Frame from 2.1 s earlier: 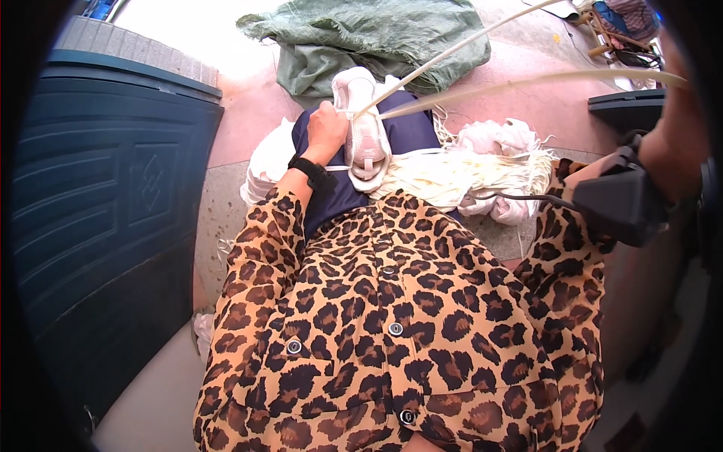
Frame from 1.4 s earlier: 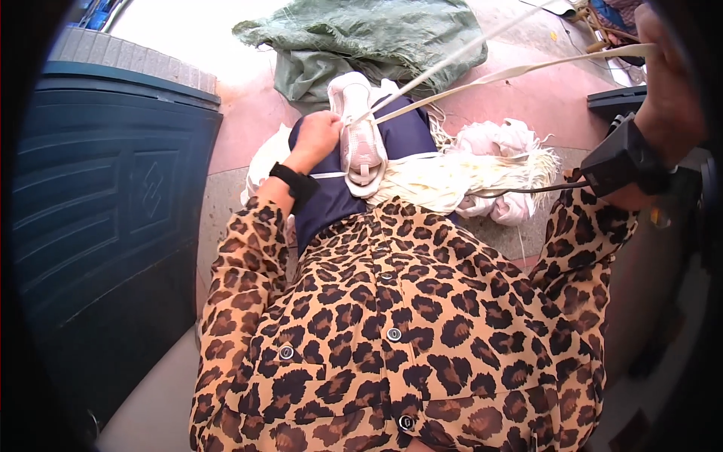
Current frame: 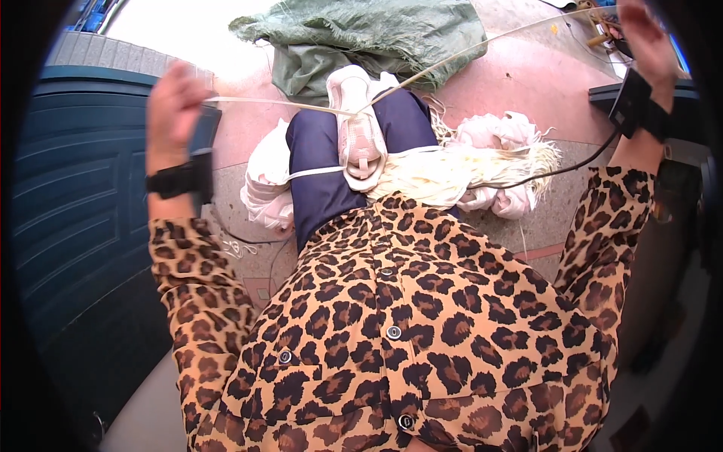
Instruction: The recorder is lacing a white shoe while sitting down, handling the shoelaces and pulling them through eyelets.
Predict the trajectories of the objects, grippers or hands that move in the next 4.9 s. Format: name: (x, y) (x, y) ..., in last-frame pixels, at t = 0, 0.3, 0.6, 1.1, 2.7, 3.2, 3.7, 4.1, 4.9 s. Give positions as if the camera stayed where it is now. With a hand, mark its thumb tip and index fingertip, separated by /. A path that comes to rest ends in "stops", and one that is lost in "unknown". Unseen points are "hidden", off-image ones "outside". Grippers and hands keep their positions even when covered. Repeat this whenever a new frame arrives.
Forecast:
flat white shoelace: (357, 113) (355, 118) (356, 117) (349, 122) (365, 117) (365, 105) (444, 92) (354, 121) (368, 96)
left hand: (180, 68)/(180, 85) (181, 118)/(185, 121) (330, 130)/(330, 129) (327, 135)/(324, 140) (352, 104)/(349, 102) (369, 90)/(366, 82) (345, 101)/(347, 87) (328, 117)/(332, 94) (328, 119)/(323, 98)

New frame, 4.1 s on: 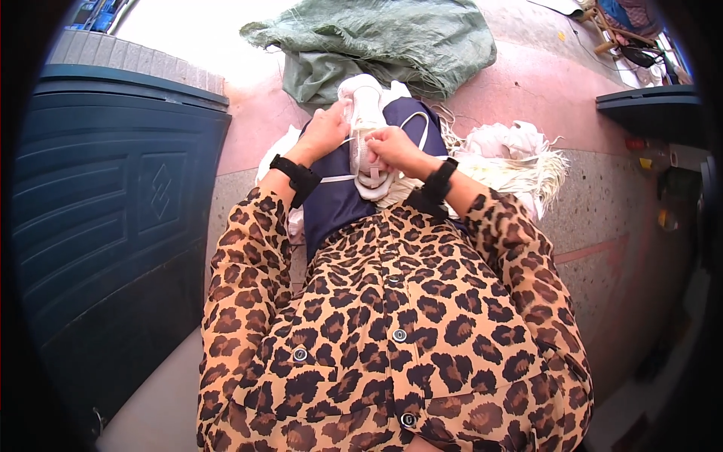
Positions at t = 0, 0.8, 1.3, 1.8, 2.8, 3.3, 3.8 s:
flat white shoelace: (366, 129) (380, 104) (396, 98) (416, 99) (372, 128) stops
left hand: (341, 125)/(346, 102) (341, 127)/(337, 106) (354, 126)/(359, 129) (360, 135)/(360, 139) (358, 143)/(355, 144) (368, 141)/(367, 142) (364, 136)/(351, 124)
right hand: (366, 144)/(365, 152) (474, 45)/(487, 63) outside/(621, 26) (611, 19)/(604, 20) (385, 146)/(389, 148) (387, 139)/(388, 143) (384, 139)/(388, 142)

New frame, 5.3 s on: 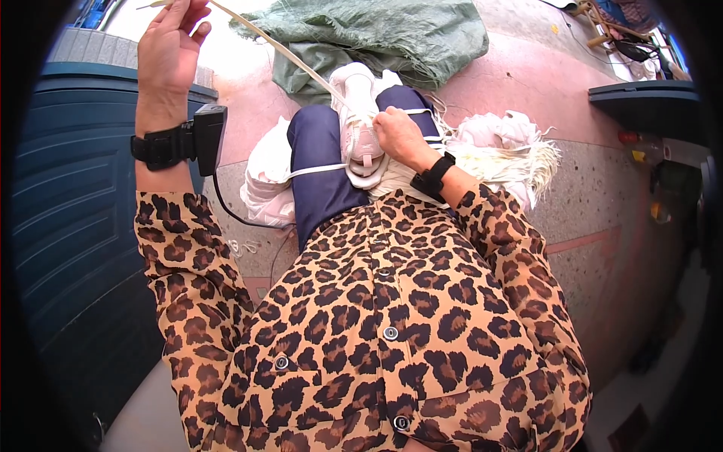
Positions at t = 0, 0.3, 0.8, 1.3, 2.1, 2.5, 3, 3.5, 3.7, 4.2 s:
flat white shoelace: (333, 94) (357, 116) (358, 121) (356, 119) (361, 123) stops
left hand: (178, 2)/outside (285, 66)/(280, 51) (343, 145)/(345, 129) (345, 134)/(345, 128) (195, 131)/(195, 129) (336, 143)/(335, 146) (333, 140)/(331, 141) (339, 138)/(336, 140) (337, 136)/(334, 139) (354, 149)/(343, 143)
right hand: (377, 125)/(377, 127) (371, 124)/(368, 125) (366, 126)/(365, 127) (359, 127)/(358, 120) (537, 82)/(529, 85) (389, 137)/(390, 137) (394, 133)/(396, 135) (387, 136)/(388, 135) (386, 136)/(386, 137) (383, 142)/(391, 138)

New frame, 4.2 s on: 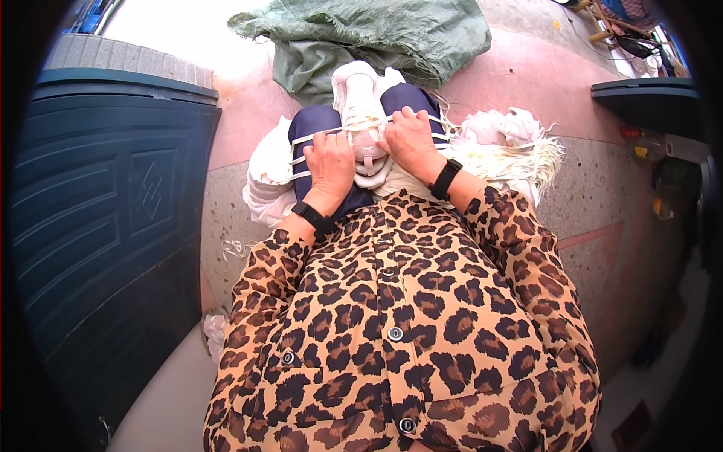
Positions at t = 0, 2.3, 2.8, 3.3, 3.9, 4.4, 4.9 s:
flat white shoelace: (363, 123) (359, 126) (356, 126) (353, 124) (360, 85) (363, 122) (361, 125)
left hand: (356, 149)/(345, 143) (340, 129)/(341, 116) (339, 137)/(335, 139) (319, 123)/(316, 120) (379, 137)/(384, 133) (270, 108)/(279, 111) (333, 145)/(332, 149)
right hand: (386, 141)/(394, 137) (371, 134)/(371, 146) (359, 139)/(356, 139) (376, 116)/(385, 125) (412, 36)/(387, 48) (412, 118)/(410, 118) (391, 140)/(393, 138)

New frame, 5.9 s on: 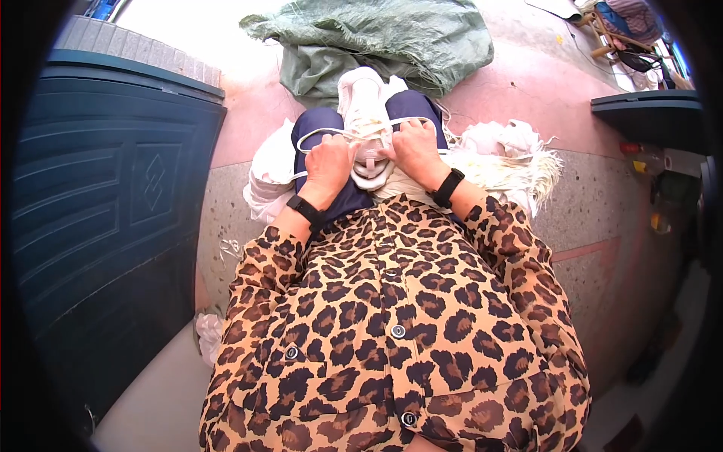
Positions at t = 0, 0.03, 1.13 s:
flat white shoelace: (366, 130) (366, 130) (370, 114)
left hand: (351, 146)/(343, 149) (350, 146)/(341, 150) (371, 90)/(369, 94)
right hand: (392, 143)/(399, 144) (391, 144)/(399, 145) (376, 90)/(379, 84)

